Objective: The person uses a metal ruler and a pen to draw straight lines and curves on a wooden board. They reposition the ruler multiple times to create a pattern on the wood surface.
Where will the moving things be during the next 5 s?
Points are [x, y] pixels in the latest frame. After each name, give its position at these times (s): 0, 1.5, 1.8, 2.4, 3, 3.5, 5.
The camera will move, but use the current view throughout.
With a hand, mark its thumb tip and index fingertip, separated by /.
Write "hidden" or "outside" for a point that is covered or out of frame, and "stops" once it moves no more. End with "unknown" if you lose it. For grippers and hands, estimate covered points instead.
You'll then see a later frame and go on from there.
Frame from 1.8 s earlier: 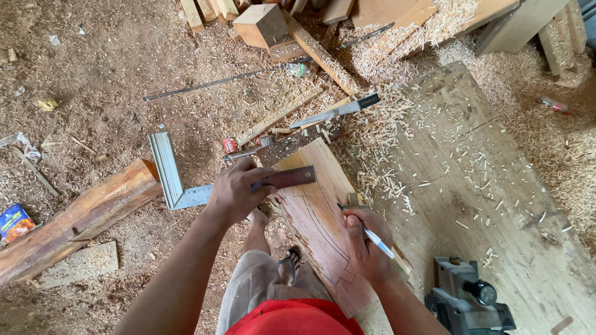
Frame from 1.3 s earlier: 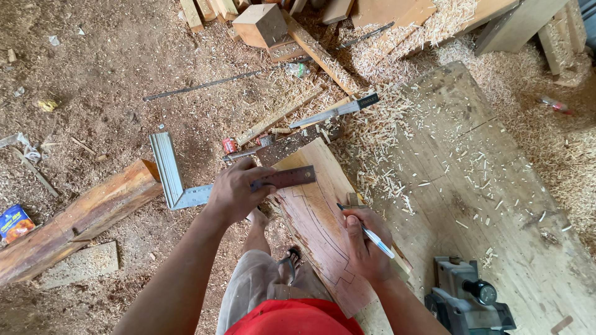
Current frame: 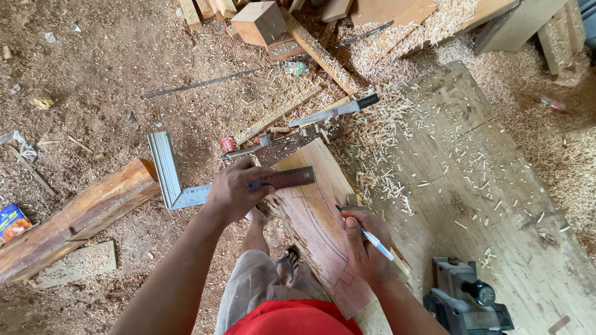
metal try square ruler: [201, 195] [206, 197] [207, 198] [209, 198] [209, 198] [209, 198] [245, 185]
blue and white ballpoint pen: [367, 234] [357, 217] [348, 206] [343, 208] stops
left hand: [273, 192]/[271, 173] [278, 195]/[274, 175] [278, 195]/[276, 176] [280, 196]/[276, 177] [280, 196]/[277, 177] [280, 196]/[277, 178] [260, 194]/[249, 177]
right hand: [350, 219]/[345, 215] [333, 203]/[332, 197] [323, 195]/[322, 188] [319, 197]/[326, 195] stops

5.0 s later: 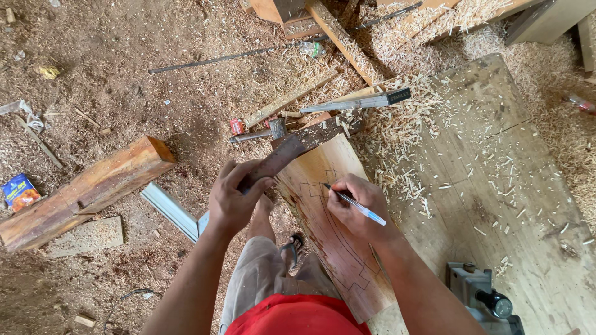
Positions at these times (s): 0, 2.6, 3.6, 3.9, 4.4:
metal try square ruler: [256, 173] outside outside outside [236, 334]
blue and white ballpoint pen: [356, 205] [381, 175] [421, 243] [405, 244] [388, 249]
pale wooden board with drawn pattern: [338, 227] [295, 170] [336, 205] [339, 210] [341, 211]
left hand: [271, 183]/[260, 165] [284, 276]/[270, 259] [308, 293]/[301, 268] [310, 293]/[305, 267] [312, 290]/[305, 266]
right hand: [330, 193]/[337, 190] [379, 165]/[384, 157] [385, 237]/[392, 217] [370, 239]/[380, 218] [355, 246]/[360, 230]

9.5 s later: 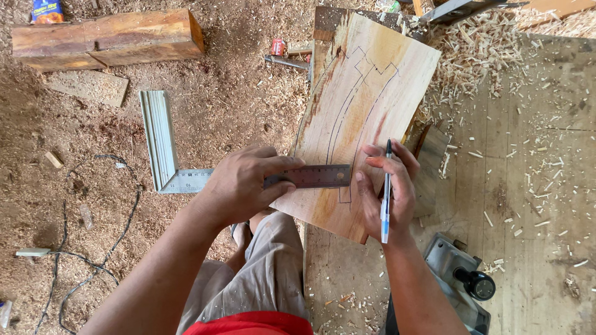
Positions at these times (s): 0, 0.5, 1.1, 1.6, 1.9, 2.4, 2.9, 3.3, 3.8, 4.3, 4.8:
blue and white ballpoint pen: [386, 192] [387, 192] [386, 191] [387, 191] [388, 192] [386, 238] [378, 233] [388, 242] [379, 234] stops
right hand: [358, 171]/[368, 163] [360, 172]/[368, 163] [359, 171]/[367, 163] [359, 171]/[368, 164] [364, 171]/[369, 165] [353, 207]/[361, 205] [345, 203]/[356, 201] [353, 208]/[365, 207] [348, 201]/[357, 202] stops

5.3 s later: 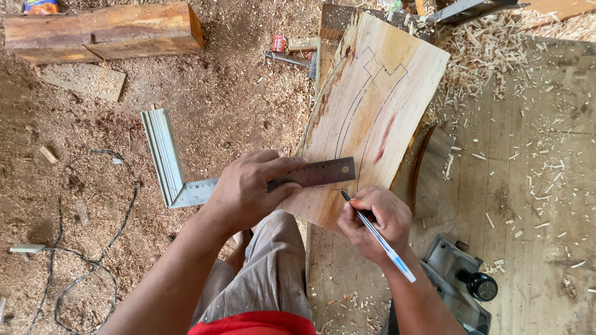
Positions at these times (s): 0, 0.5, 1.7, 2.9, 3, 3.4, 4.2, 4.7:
metal try square ruler: [207, 191] [207, 191] [431, 263] [459, 242] stops
blue and white ballpoint pen: [378, 236] [378, 235] [415, 334] [380, 254] [361, 236] [347, 243] [344, 249] [340, 249]
dark curved wooden template: [428, 171] [428, 171] [428, 171] [389, 168] [372, 169] stops
left hand: [297, 191]/[302, 165] [298, 191]/[302, 163] [440, 155]/[450, 131] [385, 135]/[416, 156] [378, 135]/[408, 155] [392, 120]/[422, 133] [407, 110]/[415, 123] [403, 112]/[409, 121]
right hand: [347, 203]/[359, 204] [348, 202]/[360, 205] [408, 296]/[412, 296] [399, 224]/[411, 236] [377, 216]/[389, 230] [354, 225]/[374, 235] [354, 232]/[372, 241] [353, 231]/[367, 239]

